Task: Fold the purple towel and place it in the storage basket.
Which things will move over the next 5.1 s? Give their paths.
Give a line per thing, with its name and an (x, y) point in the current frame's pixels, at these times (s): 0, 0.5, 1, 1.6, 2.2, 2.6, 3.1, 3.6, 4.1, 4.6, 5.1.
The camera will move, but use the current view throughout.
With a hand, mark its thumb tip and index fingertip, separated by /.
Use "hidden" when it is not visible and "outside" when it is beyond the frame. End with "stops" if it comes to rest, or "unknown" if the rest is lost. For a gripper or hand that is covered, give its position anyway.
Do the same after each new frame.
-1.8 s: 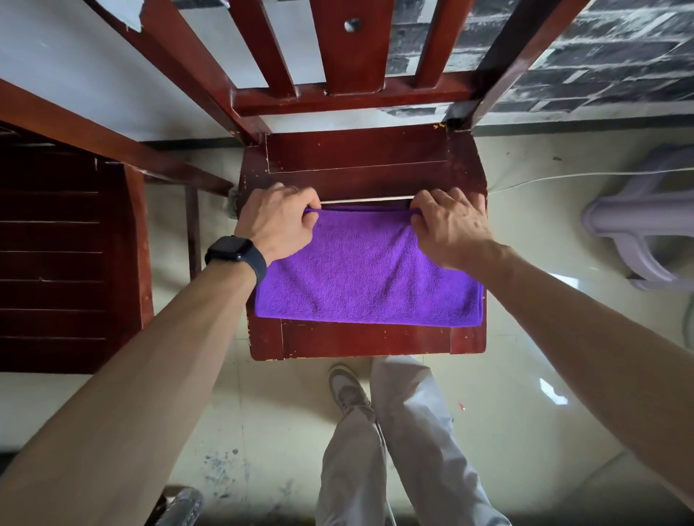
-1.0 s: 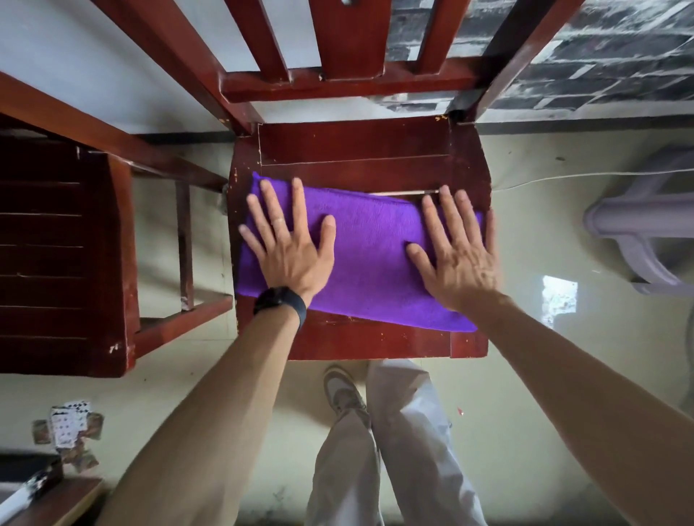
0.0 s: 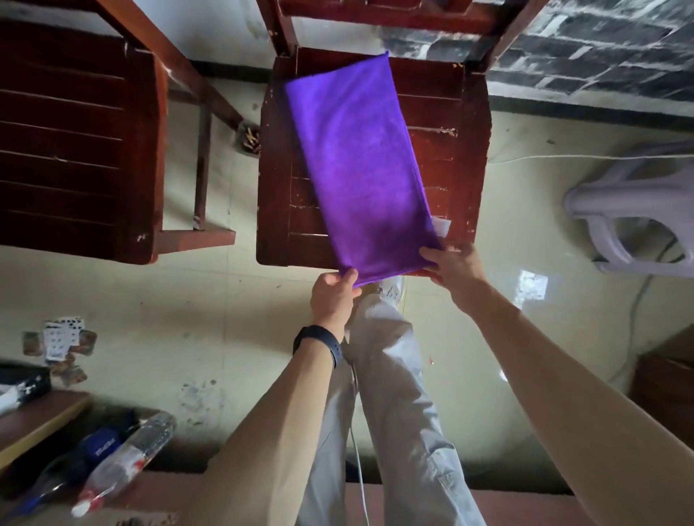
purple towel: (362, 171) (373, 226) (377, 191) (376, 183) (376, 177) (373, 183) (400, 177) hidden hidden hidden outside
left hand: (357, 267)/(353, 279) (324, 303)/(336, 293) (332, 149)/(326, 174) (330, 133)/(310, 144) (360, 180)/(337, 141) (338, 172)/(321, 175) (345, 167)/(350, 151) unknown
right hand: (420, 254)/(438, 247) (435, 306)/(430, 298) (431, 153)/(430, 168) (425, 135)/(436, 143) (396, 170)/(425, 139) (402, 174)/(428, 179) (447, 180)/(451, 161) unknown

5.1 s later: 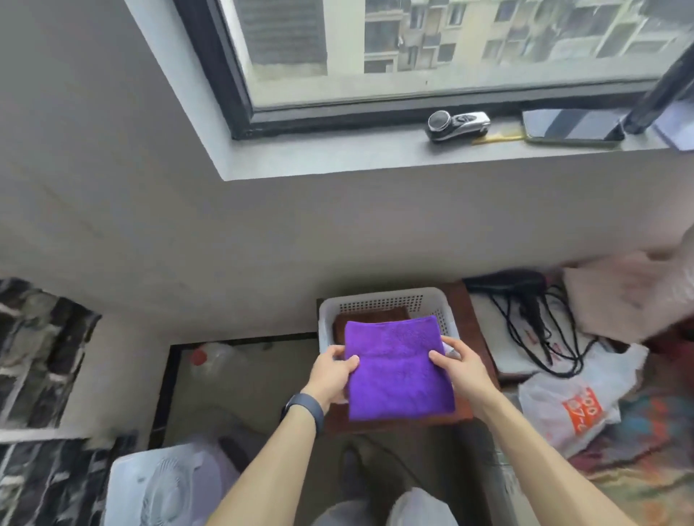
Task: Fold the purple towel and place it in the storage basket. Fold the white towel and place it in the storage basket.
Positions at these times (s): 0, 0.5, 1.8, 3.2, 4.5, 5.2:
purple towel: (398, 368) (380, 346) (375, 340) hidden hidden hidden
left hand: (356, 360)/(353, 354) (345, 336)/(336, 334) (371, 339)/(357, 317) unknown
right hand: (430, 351)/(432, 341) (407, 326)/(409, 320) (380, 338)/(385, 316) unknown

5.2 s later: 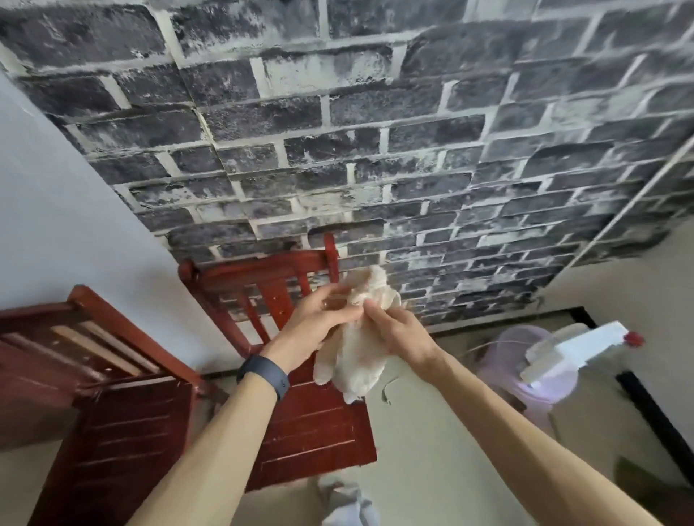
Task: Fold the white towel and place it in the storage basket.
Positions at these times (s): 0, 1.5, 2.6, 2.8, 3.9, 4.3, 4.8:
white towel with orange leaf pattern: (359, 336) (286, 409) (223, 487) (217, 474) (275, 447) (269, 457) (248, 427)
left hand: (362, 310)/(360, 289) (196, 418)/(200, 400) (198, 433)/(223, 411) (175, 434)/(201, 419) (199, 393)/(210, 393) (175, 410)/(182, 405) (161, 439)/(158, 408)
right hand: (362, 295)/(363, 329) (409, 327)/(398, 328) (251, 442)/(244, 463) (282, 413)/(287, 412) (359, 391)/(362, 395) (363, 378)/(363, 382) (354, 383)/(350, 366)

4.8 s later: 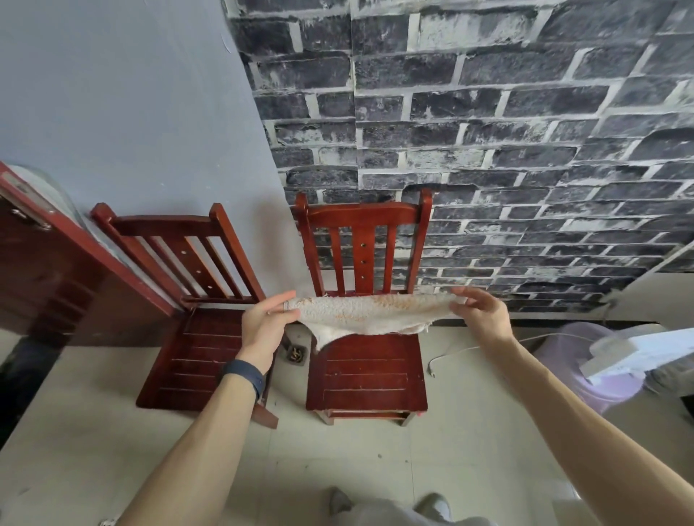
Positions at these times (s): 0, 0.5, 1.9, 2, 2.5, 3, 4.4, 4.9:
white towel with orange leaf pattern: (371, 316) (361, 394) (364, 342) (363, 341) (363, 346) (363, 347) (362, 355) (365, 319)
left hand: (298, 315)/(296, 293) (299, 373)/(288, 374) (326, 373)/(323, 381) (323, 372)/(320, 380) (319, 381)/(317, 385) (321, 381)/(319, 385) (315, 357)/(312, 357) (304, 304)/(304, 302)
right hand: (453, 307)/(451, 293) (442, 377)/(447, 376) (399, 382)/(409, 389) (400, 383)/(409, 386) (397, 391)/(404, 395) (398, 396)/(404, 399) (425, 361)/(423, 357) (431, 295)/(424, 290)

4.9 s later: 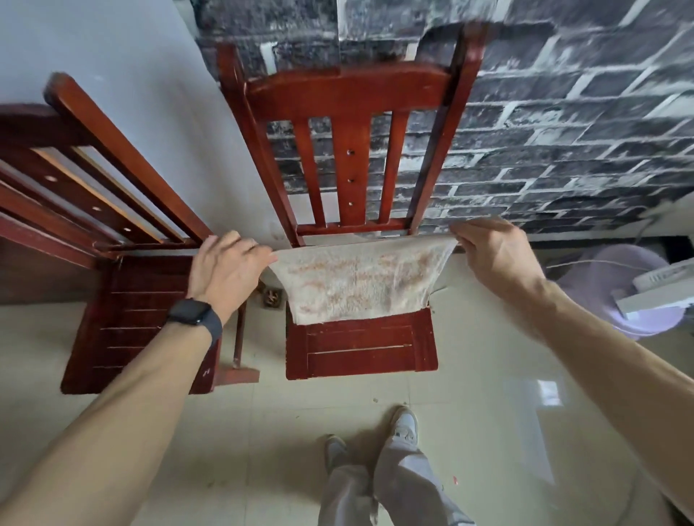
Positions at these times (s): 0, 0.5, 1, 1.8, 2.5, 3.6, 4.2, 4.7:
white towel with orange leaf pattern: (361, 280) (360, 292) (361, 346) (356, 333) (355, 330) (360, 302) (365, 334) (360, 312)
left hand: (260, 261)/(259, 258) (277, 336)/(284, 327) (305, 376)/(302, 375) (306, 301)/(301, 307) (342, 334)/(330, 309) (345, 351)/(341, 358) (348, 388)/(347, 381) (341, 325)/(337, 335)
right hand: (464, 235)/(453, 227) (450, 314)/(444, 312) (437, 374)/(434, 372) (411, 309)/(411, 312) (367, 328)/(376, 307) (396, 348)/(402, 347) (403, 382)/(407, 374) (385, 318)/(394, 332)

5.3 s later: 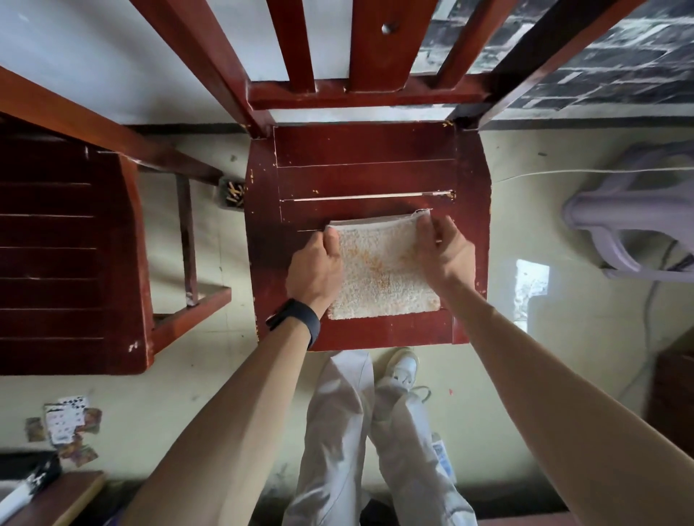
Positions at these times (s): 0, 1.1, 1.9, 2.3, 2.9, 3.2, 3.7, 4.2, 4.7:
white towel with orange leaf pattern: (381, 267) (376, 260) (382, 265) (542, 299) hidden hidden hidden outside outside
left hand: (330, 225)/(331, 250) (371, 270)/(354, 225) (349, 252)/(332, 244) (520, 249)/(448, 194) unknown
right hand: (426, 210)/(423, 234) (386, 254)/(410, 213) (414, 260)/(422, 254) (680, 295)/(654, 253) unknown

